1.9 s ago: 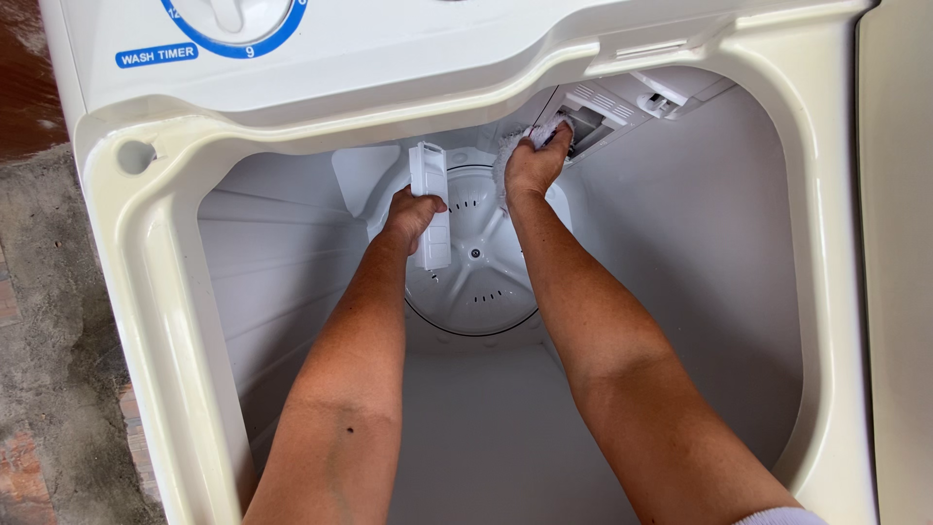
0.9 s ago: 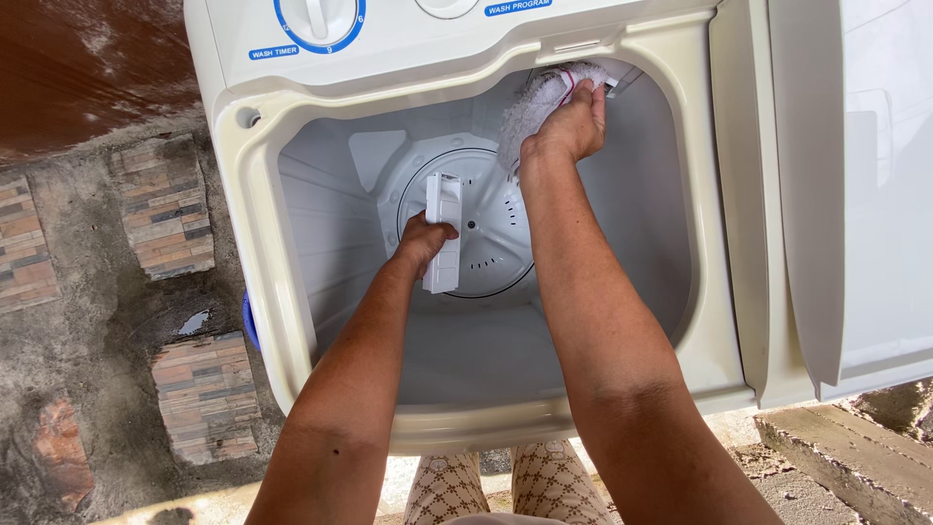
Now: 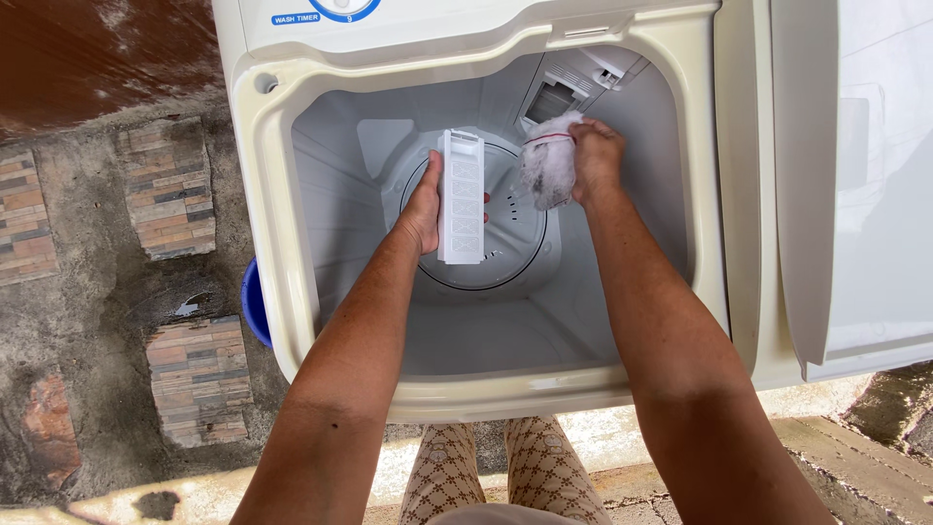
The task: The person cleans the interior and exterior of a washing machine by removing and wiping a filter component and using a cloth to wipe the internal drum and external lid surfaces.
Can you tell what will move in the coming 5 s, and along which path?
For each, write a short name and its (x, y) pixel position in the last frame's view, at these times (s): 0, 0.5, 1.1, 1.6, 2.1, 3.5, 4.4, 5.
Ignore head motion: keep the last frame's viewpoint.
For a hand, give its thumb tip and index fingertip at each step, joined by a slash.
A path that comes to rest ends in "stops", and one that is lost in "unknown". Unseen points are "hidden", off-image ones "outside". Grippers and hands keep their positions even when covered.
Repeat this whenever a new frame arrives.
white plastic lint filter: (462, 197) (454, 202) (429, 191) (420, 196) (420, 198) (429, 169) (464, 187) (488, 169)
white cloth with red stripe: (550, 160) (467, 190) (456, 229) (483, 101) (531, 115) (511, 199) (500, 248) (521, 252)
left hand: (437, 156)/(475, 173) (435, 154)/(460, 173) (415, 149)/(424, 162) (402, 155)/(412, 176) (400, 159)/(411, 178) (427, 153)/(424, 172) (449, 154)/(463, 176) (471, 136)/(498, 151)
right hand: (574, 124)/(572, 119) (467, 165)/(470, 140) (470, 177)/(463, 173) (528, 36)/(520, 28) (597, 100)/(574, 79) (518, 194)/(516, 188) (497, 250)/(499, 239) (518, 151)/(513, 156)

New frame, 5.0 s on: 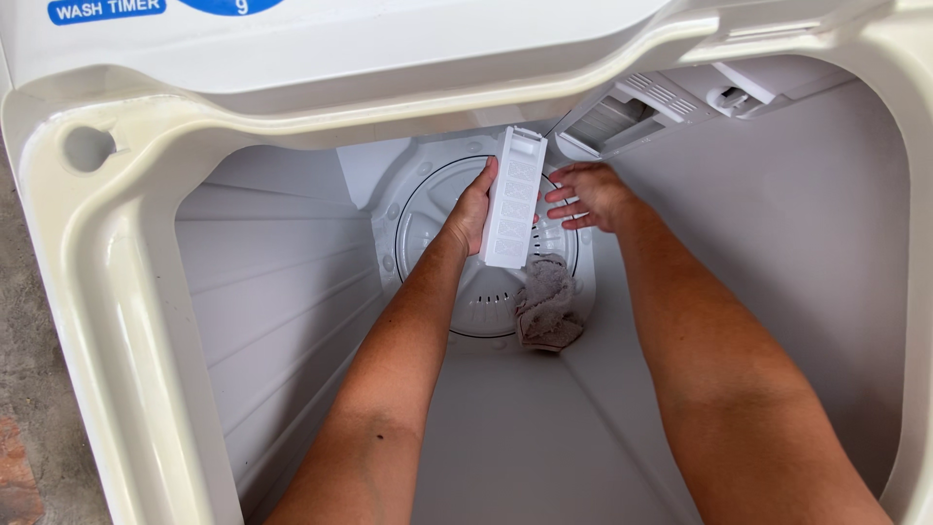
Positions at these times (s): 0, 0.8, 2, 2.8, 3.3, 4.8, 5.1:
white plastic lint filter: (513, 198) (548, 154) (586, 167) (579, 196) (572, 172) (613, 136) (618, 121)
left hand: (490, 156)/(526, 171) (566, 186)/(533, 135) (541, 155)/(536, 169) (562, 166)/(572, 164) (547, 156)/(561, 156) (614, 112)/(596, 112) (617, 99)/(600, 111)
right hand: (556, 175)/(548, 179) (569, 153)/(562, 154) (583, 181)/(590, 154) (596, 200)/(601, 192) (589, 173)/(595, 170) (648, 125)/(626, 128) (660, 121)/(627, 133)

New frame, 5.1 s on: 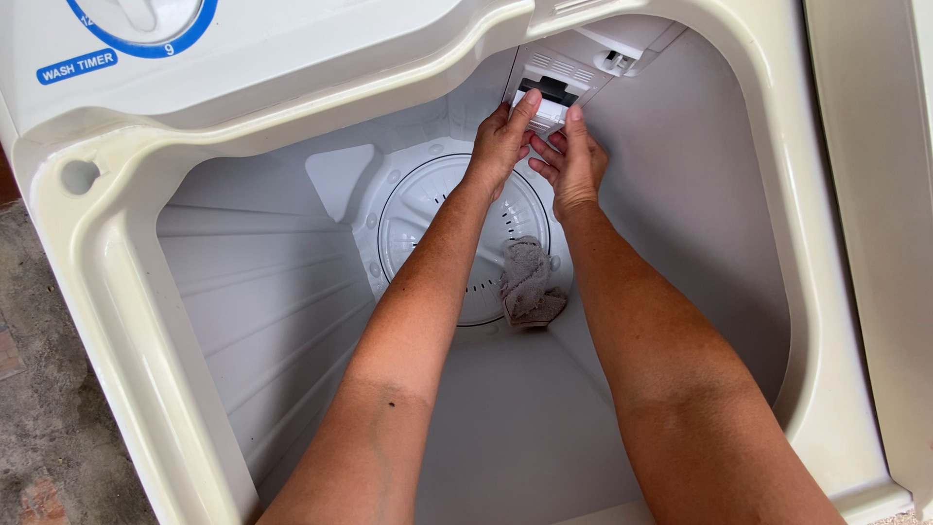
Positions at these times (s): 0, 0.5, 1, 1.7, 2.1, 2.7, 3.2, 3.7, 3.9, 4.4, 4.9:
white plastic lint filter: (542, 115) (548, 108) (546, 106) (546, 110) (553, 105) (561, 97) (554, 95) (548, 132) stops
white cloth with red stripe: (531, 284) (531, 284) (531, 284) (531, 284) (531, 284) (531, 284) (531, 284) (531, 284) (530, 303) (516, 300) (497, 196)
left hand: (532, 96)/(530, 108) (541, 88)/(543, 118) (544, 89)/(539, 117) (556, 91)/(503, 105) (557, 87)/(491, 93) (546, 90)/(556, 100) (546, 134)/(533, 105) (417, 222)/(402, 165) (394, 259)/(387, 201) (406, 269)/(405, 235) (401, 270)/(408, 260)
right hand: (574, 110)/(556, 124) (560, 108)/(552, 126) (562, 94)/(554, 122) (565, 97)/(569, 128) (572, 85)/(569, 118) (563, 82)/(549, 107) (559, 80)/(557, 111) (526, 259)/(549, 244) (534, 295)/(547, 272) (513, 318)/(527, 301) (511, 180)/(518, 186)

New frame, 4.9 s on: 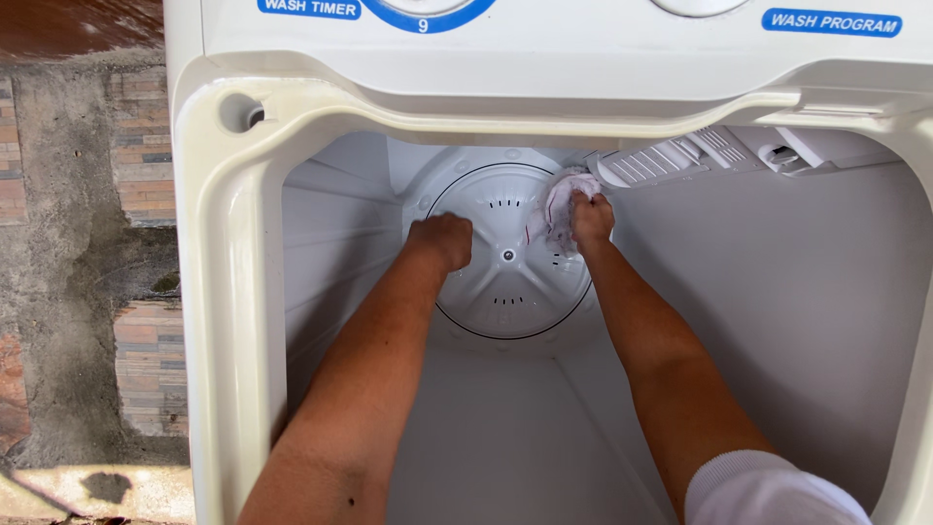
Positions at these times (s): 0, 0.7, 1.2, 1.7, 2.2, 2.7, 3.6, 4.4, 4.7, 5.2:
white cloth with red stripe: (563, 206) (543, 199) (443, 206) (412, 306) (522, 363) (547, 375) hidden (408, 149) (398, 150) (421, 165)
left hand: (452, 252)/(458, 243) (393, 140)/(391, 135) (406, 161)/(396, 146) (387, 194)/(393, 182) (395, 199)/(406, 189) (390, 188)/(397, 182) (411, 203)/(425, 196) (378, 157)/(368, 140) (379, 166)/(376, 150) (388, 164)/(390, 158)
right hand: (576, 193)/(579, 200) (517, 190)/(538, 163) (383, 230)/(394, 196) (400, 352)/(397, 344) (515, 362)/(511, 359) (527, 363)/(525, 359) (317, 338)/(318, 311) (343, 169)/(347, 157) (398, 145)/(406, 135) (394, 135)/(377, 121)

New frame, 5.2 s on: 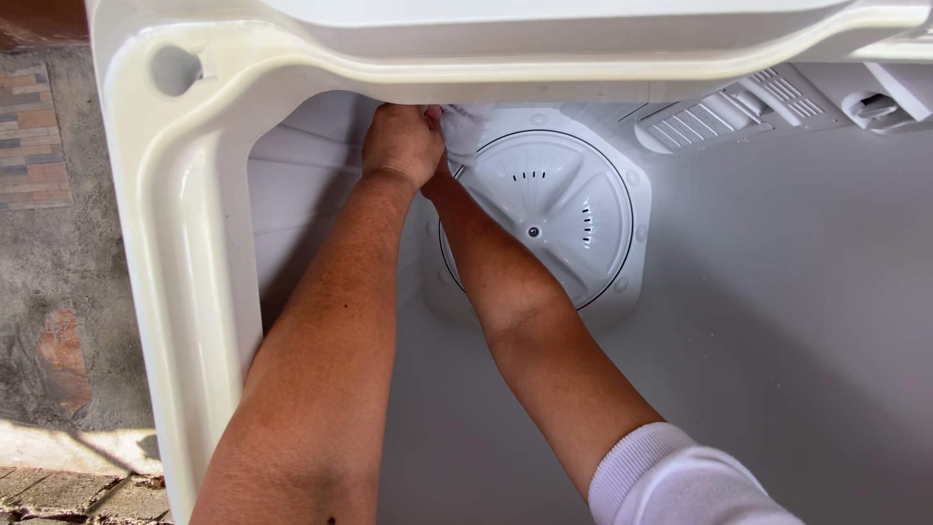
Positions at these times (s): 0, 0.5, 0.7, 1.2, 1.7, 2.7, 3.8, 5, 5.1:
white cloth with red stripe: (462, 131) (497, 115) (538, 105) (540, 70) (597, 70) (808, 65) (355, 91) (374, 484) (395, 507)
left hand: (433, 127)/(435, 120) (435, 129)/(446, 110) (441, 132)/(457, 114) (472, 192)/(491, 169) (485, 235)/(502, 217) (511, 272)/(525, 257) (524, 240)/(501, 236) (470, 321)/(499, 312) (453, 330)/(479, 320)
right hand: (430, 100)/(411, 85) (538, 89)/(539, 89) (585, 88)/(579, 77) (668, 2)/outside outside outside/(922, 26) (354, 3)/outside (348, 419)/(323, 407) (351, 500)/(327, 487)

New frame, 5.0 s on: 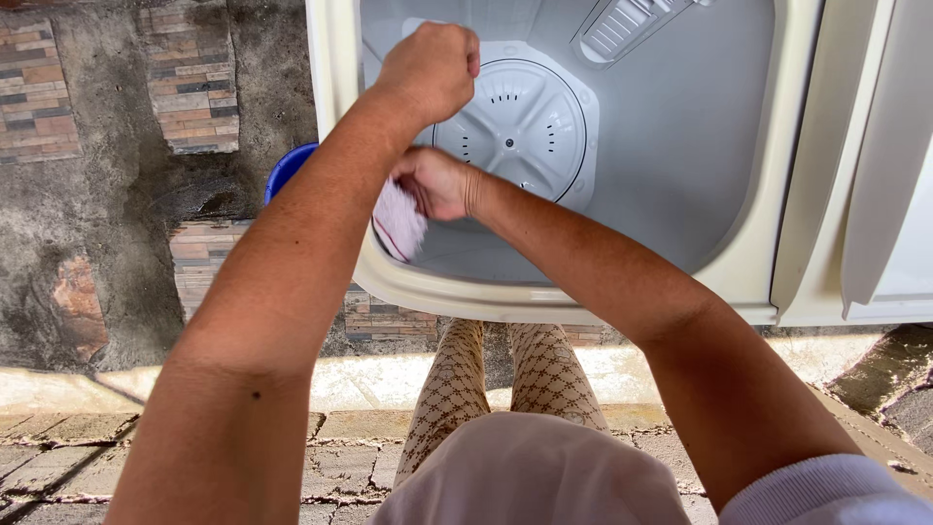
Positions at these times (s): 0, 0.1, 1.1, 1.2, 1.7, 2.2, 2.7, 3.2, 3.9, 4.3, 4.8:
white cloth with red stripe: (398, 219) (410, 240) (403, 234) (404, 236) (568, 251) (550, 256) (725, 157) outside (611, 122) (563, 100) (558, 101)
left hand: (453, 76)/(468, 75) (444, 107)/(458, 107) (437, 147)/(455, 141) (432, 145)/(449, 140) (430, 154)/(448, 149) (435, 163)/(449, 156) (457, 166)/(472, 159) (449, 160)/(466, 155) (453, 136)/(469, 128) (456, 82)/(457, 77) (458, 108)/(463, 105)
right hand: (384, 164)/(367, 167) (385, 225)/(367, 232) (390, 264)/(406, 247) (396, 268)/(405, 248) (584, 299)/(563, 278) (579, 308)/(555, 284) (662, 235)/(705, 191) (714, 31)/outside (612, 105)/(632, 95) (581, 91)/(581, 84) (535, 132)/(549, 99)

